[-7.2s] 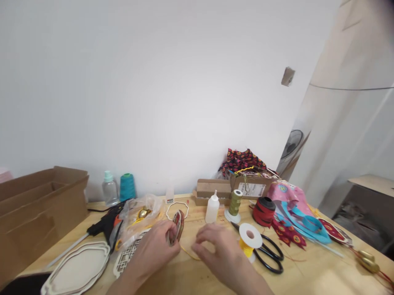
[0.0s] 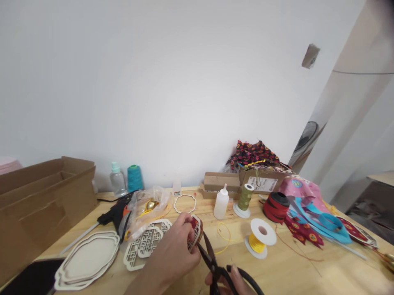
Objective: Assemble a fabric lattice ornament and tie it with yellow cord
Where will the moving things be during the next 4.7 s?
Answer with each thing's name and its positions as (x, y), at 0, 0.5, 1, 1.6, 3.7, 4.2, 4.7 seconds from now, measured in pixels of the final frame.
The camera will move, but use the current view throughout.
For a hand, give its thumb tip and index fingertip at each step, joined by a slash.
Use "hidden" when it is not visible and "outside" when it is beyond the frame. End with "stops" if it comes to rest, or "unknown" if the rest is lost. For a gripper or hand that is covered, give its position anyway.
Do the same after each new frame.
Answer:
wooden lattice ornament with red fabric: (195, 232) (196, 234) (196, 236) (192, 237) (182, 238) (181, 236) (187, 243)
black scissors: hidden (222, 274) (222, 277) (221, 282) hidden outside outside
left hand: (188, 247)/(192, 247) (189, 251)/(191, 249) (189, 252)/(192, 251) (185, 255)/(189, 254) (178, 250)/(180, 250) (171, 250)/(175, 249) (177, 260)/(182, 259)

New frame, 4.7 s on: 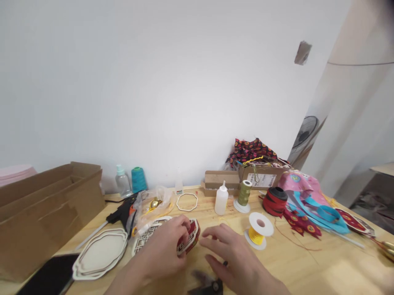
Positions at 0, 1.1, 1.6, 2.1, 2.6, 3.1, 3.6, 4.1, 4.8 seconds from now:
wooden lattice ornament with red fabric: (190, 237) (189, 232) (187, 225) (189, 227) (188, 225) (183, 223) (183, 222) stops
left hand: (180, 252)/(185, 250) (185, 245)/(196, 230) (191, 224)/(182, 206) (189, 231)/(185, 210) (188, 229)/(185, 211) (181, 226)/(181, 211) (182, 225)/(178, 212) (180, 225)/(175, 210) (182, 222)/(174, 209)
right hand: (211, 255)/(196, 248) (203, 235)/(199, 238) (203, 230)/(199, 226) (201, 235)/(196, 230) (200, 233)/(195, 238) (194, 234)/(187, 230) stops

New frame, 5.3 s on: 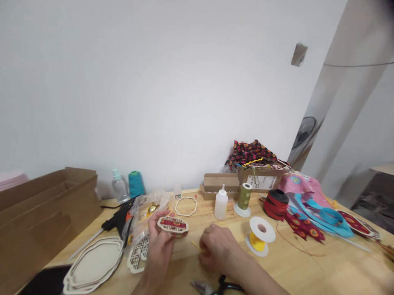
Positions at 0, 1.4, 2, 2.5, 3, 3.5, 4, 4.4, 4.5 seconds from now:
wooden lattice ornament with red fabric: (173, 225) (174, 225) (178, 227) (180, 229) (181, 228) (179, 228) (178, 228) (187, 235) (188, 236)
piece of yellow cord: (195, 244) (186, 254) (194, 264) (193, 265) (188, 248) (188, 252) (195, 269) (195, 273) (195, 273)
left hand: (173, 228)/(165, 214) (179, 232)/(165, 216) (183, 236)/(169, 221) (186, 241)/(176, 223) (185, 241)/(177, 222) (183, 237)/(176, 223) (184, 238)/(171, 222) (194, 247)/(183, 224) (196, 249)/(184, 224)
right hand: (205, 255)/(204, 254) (186, 262)/(187, 258) (187, 254)/(192, 248) (187, 249)/(194, 248) (190, 251)/(191, 246) (188, 249)/(188, 245) (193, 243)/(194, 247) (194, 239)/(192, 240) (193, 239)/(194, 236)

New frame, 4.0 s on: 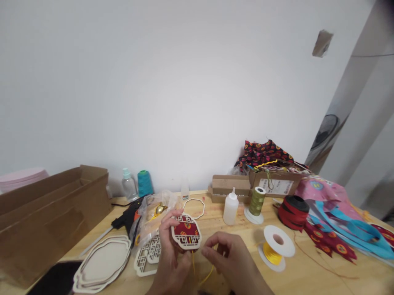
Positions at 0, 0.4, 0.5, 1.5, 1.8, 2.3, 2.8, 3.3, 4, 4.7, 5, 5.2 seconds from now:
wooden lattice ornament with red fabric: (186, 232) (195, 241) (196, 242) (198, 245) (198, 239) (193, 231) (188, 248) (195, 275) (192, 251) (199, 256) (198, 262) (201, 271)
piece of yellow cord: (203, 279) (204, 285) (204, 285) (208, 284) (214, 266) (211, 246) (196, 243) (200, 251) (192, 231) (195, 226) (196, 228) (202, 238)
left hand: (192, 243)/(178, 225) (203, 254)/(190, 228) (204, 257)/(191, 229) (203, 260)/(193, 227) (203, 249)/(197, 236) (202, 252)/(194, 236) (194, 235)/(198, 234) (198, 242)/(205, 253) (186, 225)/(195, 226) (193, 231)/(199, 221) (193, 232)/(197, 223) (200, 240)/(206, 232)
right hand: (201, 249)/(202, 253) (202, 245)/(200, 247) (201, 246)/(202, 242) (209, 241)/(208, 242) (214, 241)/(208, 244) (209, 224)/(207, 238) (202, 229)/(195, 232) (200, 235)/(199, 242) (201, 234)/(198, 224) (206, 233)/(204, 237) (201, 239)/(202, 244) (205, 225)/(202, 236)

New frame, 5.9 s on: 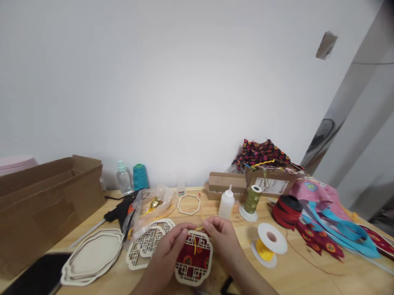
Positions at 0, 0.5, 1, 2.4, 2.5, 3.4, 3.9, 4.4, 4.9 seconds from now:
wooden lattice ornament with red fabric: (193, 258) (190, 251) (191, 256) (190, 253) (190, 253) (193, 262) (197, 263) (183, 255) (185, 261)
piece of yellow cord: (196, 233) (193, 222) (195, 224) (196, 224) (195, 222) (196, 229) (193, 238) (185, 234) (202, 246)
left hand: (190, 229)/(197, 225) (185, 224)/(190, 220) (191, 230)/(193, 228) (188, 229)/(191, 225) (187, 228)/(190, 223) (190, 231)/(193, 227) (191, 229)/(210, 239) (185, 238)/(194, 222) (190, 238)/(199, 227)
right hand: (202, 219)/(203, 230) (200, 229)/(199, 223) (199, 231)/(196, 237) (201, 225)/(200, 219) (198, 235)/(194, 226) (194, 241)/(194, 243) (196, 235)/(193, 238) (198, 241)/(193, 249) (211, 255)/(211, 257)

